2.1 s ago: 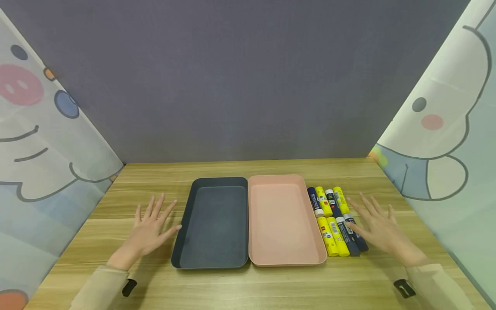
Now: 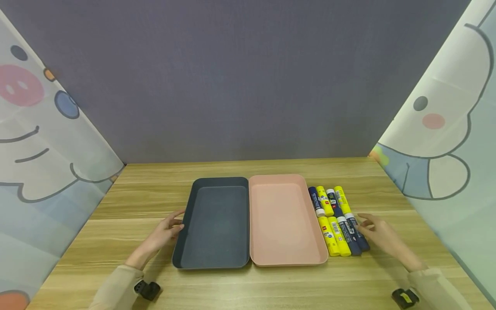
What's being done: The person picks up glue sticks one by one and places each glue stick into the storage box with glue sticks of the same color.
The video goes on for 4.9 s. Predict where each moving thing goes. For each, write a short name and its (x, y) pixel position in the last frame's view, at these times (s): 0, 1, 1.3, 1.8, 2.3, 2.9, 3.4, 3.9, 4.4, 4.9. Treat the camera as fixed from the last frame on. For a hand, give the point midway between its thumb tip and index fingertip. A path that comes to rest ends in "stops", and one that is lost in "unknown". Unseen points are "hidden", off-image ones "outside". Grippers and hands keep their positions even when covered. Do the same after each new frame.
navy glue stick with white end: (358, 233) (358, 234) (358, 235) (360, 229) (355, 219) (327, 206) (302, 199) (279, 194) (256, 193) (238, 192)
right hand: (362, 225) (361, 231) (362, 233) (365, 229) (358, 218) (328, 205) (302, 196) (277, 193) (252, 195) (236, 196)

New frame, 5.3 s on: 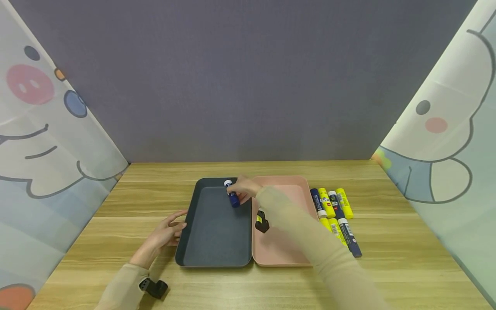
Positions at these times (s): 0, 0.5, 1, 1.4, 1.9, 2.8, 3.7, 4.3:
navy glue stick with white end: (232, 194) (229, 198) (230, 199) (245, 200) stops
right hand: (228, 193) (226, 197) (226, 199) (227, 197) (226, 197) (255, 197) (294, 195) (317, 190)

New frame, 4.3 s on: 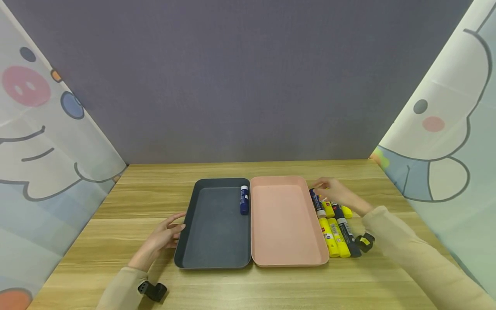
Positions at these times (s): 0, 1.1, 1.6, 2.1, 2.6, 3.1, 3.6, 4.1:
yellow glue stick: (346, 211) (346, 211) (346, 211) (346, 211) (343, 203) stops
right hand: (316, 190) (341, 188) (348, 192) (350, 197) stops

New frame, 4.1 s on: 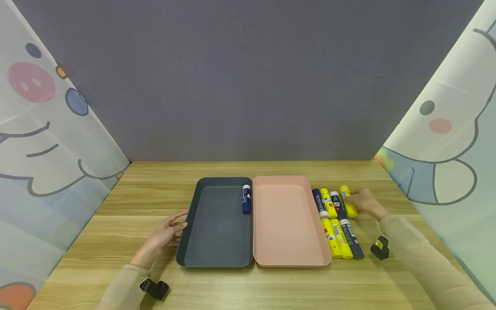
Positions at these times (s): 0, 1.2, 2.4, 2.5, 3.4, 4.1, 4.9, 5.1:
yellow glue stick: (349, 201) (328, 190) (304, 193) (302, 194) (296, 199) (259, 204) stops
right hand: (353, 200) (331, 187) (304, 189) (301, 191) (295, 197) (293, 196) (302, 189) (308, 188)

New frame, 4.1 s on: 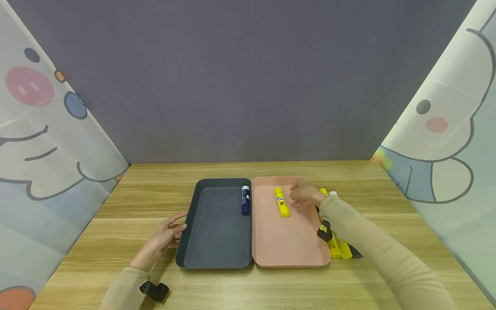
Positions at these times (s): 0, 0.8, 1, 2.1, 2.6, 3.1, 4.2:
right hand: (292, 196) (300, 189) (306, 188) (330, 192) (337, 194) (342, 197) (342, 202)

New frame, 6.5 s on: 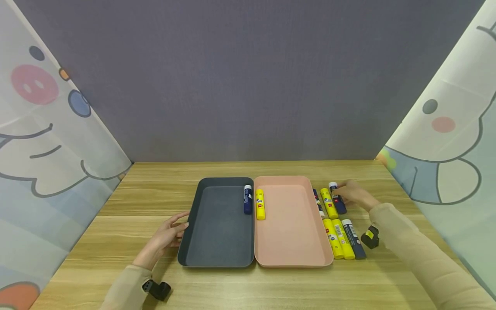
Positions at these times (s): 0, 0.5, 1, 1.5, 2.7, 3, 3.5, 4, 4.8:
navy glue stick with red logo: (337, 198) (330, 191) (313, 188) (293, 188) (251, 193) (244, 195) (238, 202) (236, 208) (237, 210)
right hand: (339, 193) (332, 186) (313, 181) (290, 181) (246, 189) (237, 192) (232, 204) (230, 208) (228, 204)

